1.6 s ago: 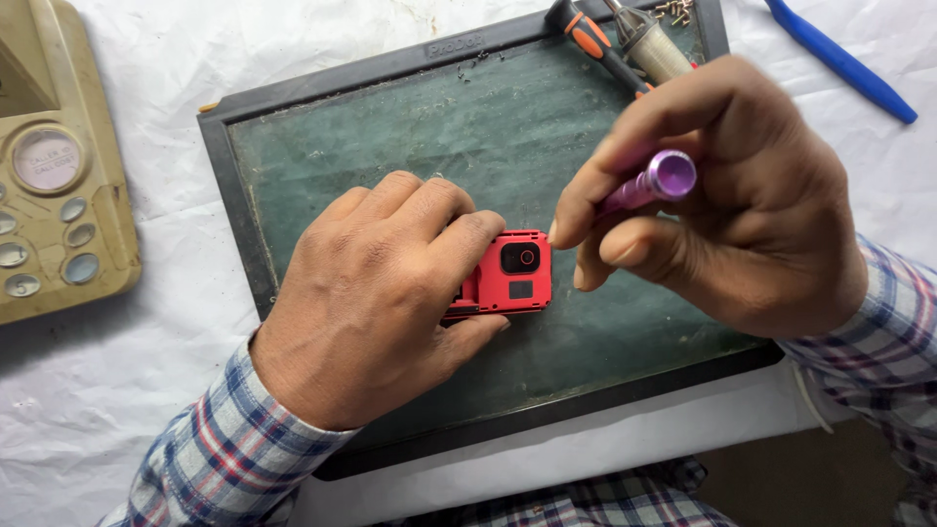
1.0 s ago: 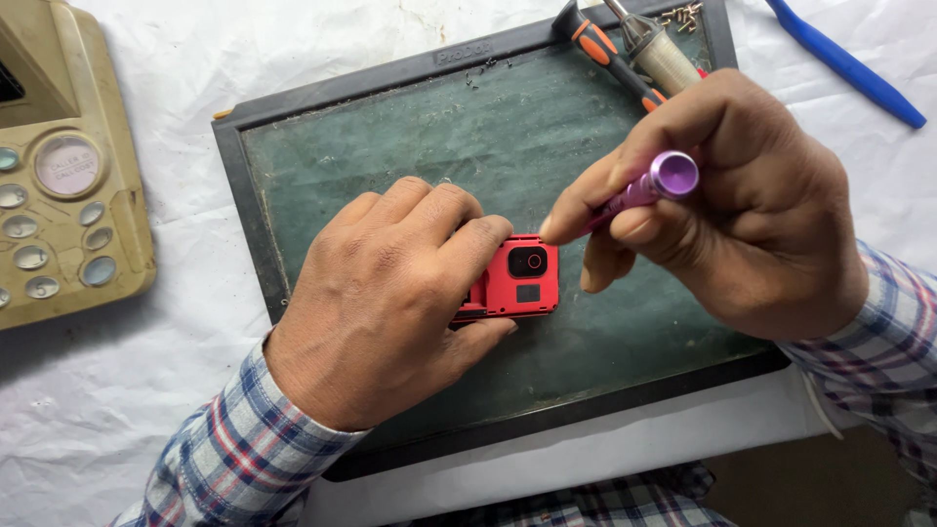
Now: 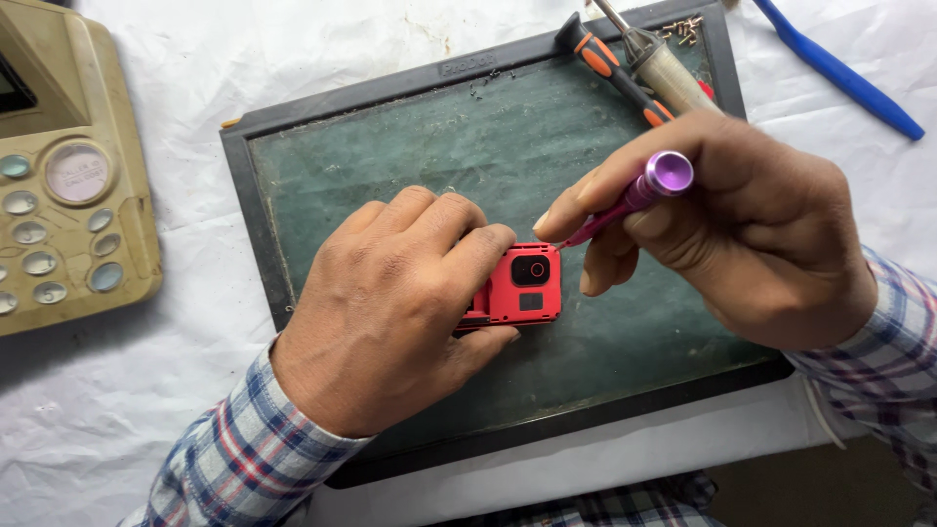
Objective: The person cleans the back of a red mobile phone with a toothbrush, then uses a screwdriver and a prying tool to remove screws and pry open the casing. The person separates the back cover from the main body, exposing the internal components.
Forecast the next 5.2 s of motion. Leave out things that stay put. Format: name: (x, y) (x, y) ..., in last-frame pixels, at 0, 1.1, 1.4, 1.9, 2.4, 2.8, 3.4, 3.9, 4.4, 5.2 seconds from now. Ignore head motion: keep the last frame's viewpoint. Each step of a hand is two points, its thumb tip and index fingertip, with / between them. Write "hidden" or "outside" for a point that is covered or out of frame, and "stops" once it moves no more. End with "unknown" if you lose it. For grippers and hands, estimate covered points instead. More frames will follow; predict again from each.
mobile phone body: (480, 290) (479, 289) (481, 290) (480, 289) (481, 288) (443, 210) (434, 199) (438, 167) (416, 196) (497, 248)
red phone back cover: (498, 285) (497, 285) (497, 285) (497, 286) (497, 283) (502, 210) (501, 192) (479, 173) (445, 188) (518, 280)
purple screwdriver: (627, 202) (617, 203) (624, 195) (618, 205) (695, 142) (691, 111) (684, 113) (680, 117) stops
left hand: (508, 341)/(503, 251) (504, 340)/(503, 249) (506, 341)/(504, 251) (505, 344)/(502, 249) (505, 334)/(505, 241) (488, 240)/(491, 174) (470, 201)/(488, 156) (482, 227)/(501, 191) (444, 210)/(424, 160) (505, 306)/(493, 192)
right hand: (639, 214)/(608, 184) (623, 250)/(600, 170) (640, 217)/(605, 192) (633, 229)/(597, 184) (707, 153)/(680, 119) (691, 118)/(698, 73) (684, 112)/(686, 73) (684, 114)/(675, 85) (680, 113)/(671, 75) (673, 117)/(665, 83)

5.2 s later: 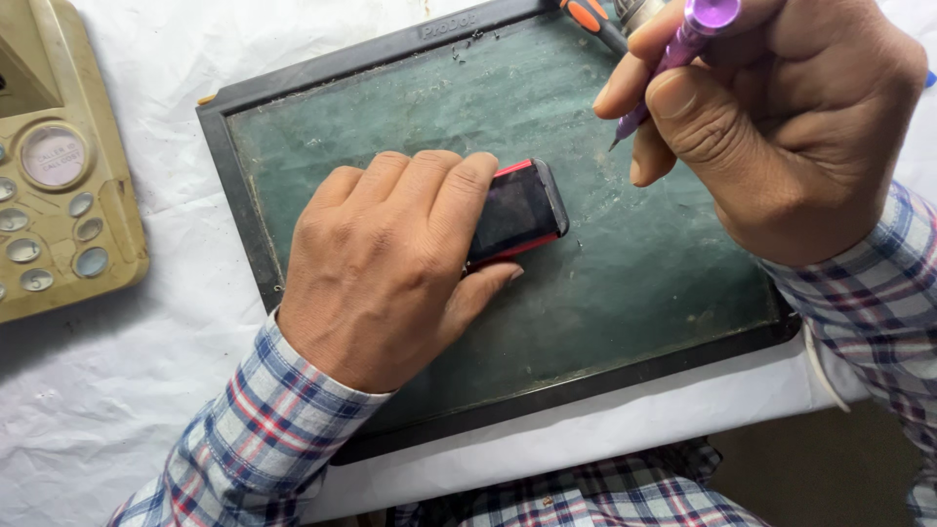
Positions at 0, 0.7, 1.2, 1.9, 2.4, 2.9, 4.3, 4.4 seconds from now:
mobile phone body: (490, 217) (355, 186) (335, 182) (354, 179) stops
red phone back cover: (512, 249) (390, 134) (355, 114) (379, 117) (382, 113) (374, 119) stops
purple screwdriver: (671, 64) (606, 195) (590, 257) (597, 52) outside (735, 40) (671, 95) (667, 91)
orange and black screwdriver: (600, 29) (600, 29) (600, 29) (600, 29) (600, 29) (600, 29) (603, 69) (604, 60)
left hand: (501, 277)/(483, 157) (327, 72)/(394, 109) (256, 64)/(359, 58) (294, 63)/(387, 65) (301, 55)/(389, 67) (287, 60)/(387, 63) stops
right hand: (668, 62)/(660, 27) (630, 214)/(602, 192) (609, 263)/(597, 243) (575, 76)/(592, 56) outside/(672, 17) (660, 72)/(711, 21) (640, 116)/(663, 79) (637, 115)/(668, 72)

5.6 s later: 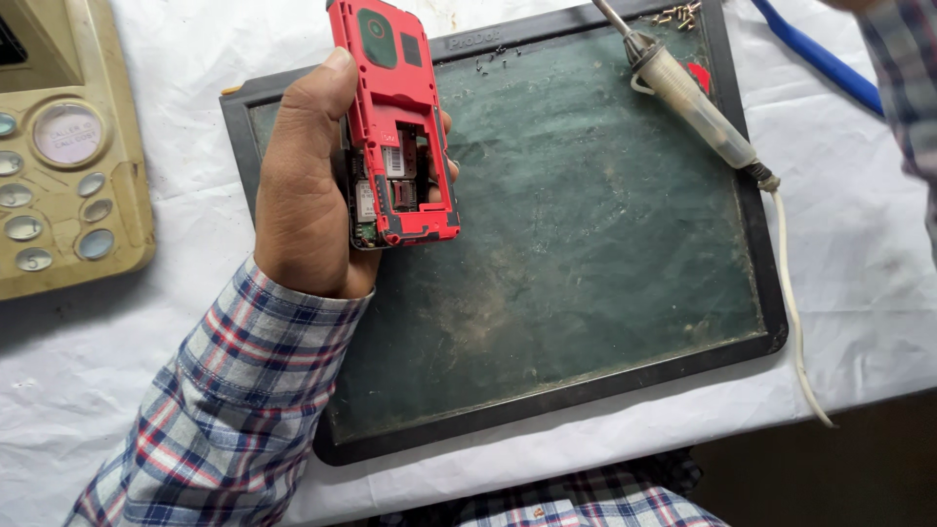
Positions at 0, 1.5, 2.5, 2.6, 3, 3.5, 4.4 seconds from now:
mobile phone body: (369, 176) (367, 173) (371, 176) (371, 180) (494, 213) (501, 168) (502, 163)
red phone back cover: (395, 120) (382, 117) (397, 116) (412, 121) (540, 168) (559, 161) (705, 102)
soldering iron: (666, 78) (794, 170) (713, 177) (680, 140) stops
left hand: (324, 58)/(406, 72) (312, 61)/(400, 64) (322, 57)/(410, 57) (336, 63)/(425, 57) (512, 171)/(528, 105) (517, 194)/(535, 110) (499, 181)/(516, 92)

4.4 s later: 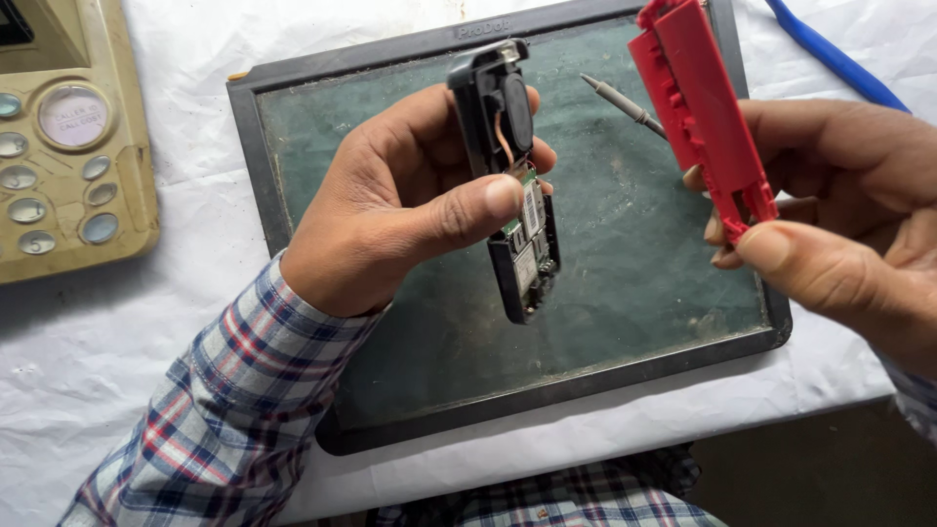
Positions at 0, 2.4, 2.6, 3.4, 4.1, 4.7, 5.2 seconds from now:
mobile phone body: (508, 179) (532, 241) (528, 240) (505, 232) (481, 214) (477, 213) (474, 211)
red phone back cover: (707, 120) (352, 4) (352, 4) (352, 4) hidden hidden hidden
left hand: (506, 198)/(522, 109) (502, 273)/(535, 149) (506, 276)/(530, 154) (500, 268)/(489, 145) (458, 247)/(459, 176) (454, 239)/(470, 138) (461, 244)/(467, 141)

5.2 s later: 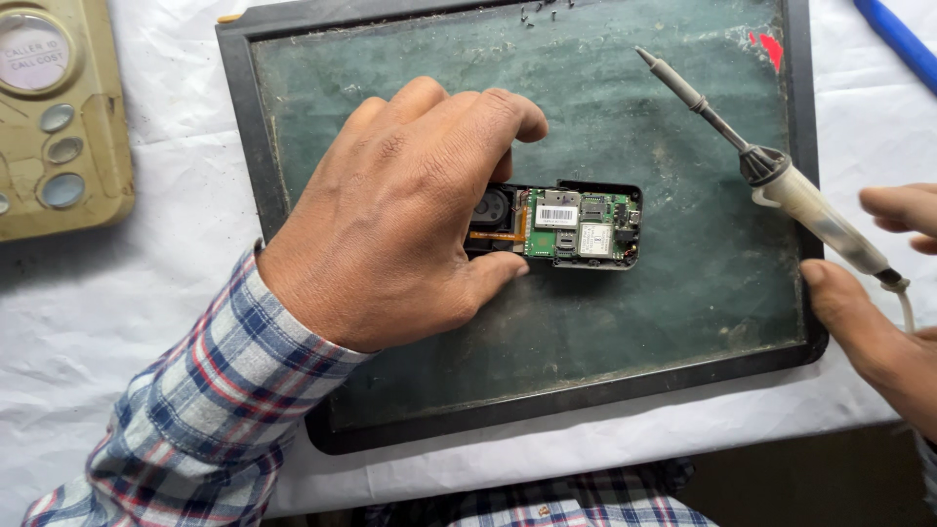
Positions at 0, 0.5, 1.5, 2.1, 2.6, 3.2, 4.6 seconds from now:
mobile phone body: (533, 225) (574, 212) hidden (579, 218) (605, 162) (645, 149) (667, 141)
soldering iron: (775, 177) (821, 143) (651, 167) outside outside outside outside
left hand: (510, 261)/(537, 139) (602, 214)/(586, 158) (708, 222)/(720, 147) (552, 271)/(607, 108) (597, 222)/(571, 71) (629, 230)/(595, 70) (636, 230)/(618, 79)
right hand: (815, 273)/(881, 218) (922, 188)/(884, 193) (910, 298)/(758, 143) outside outside outside outside

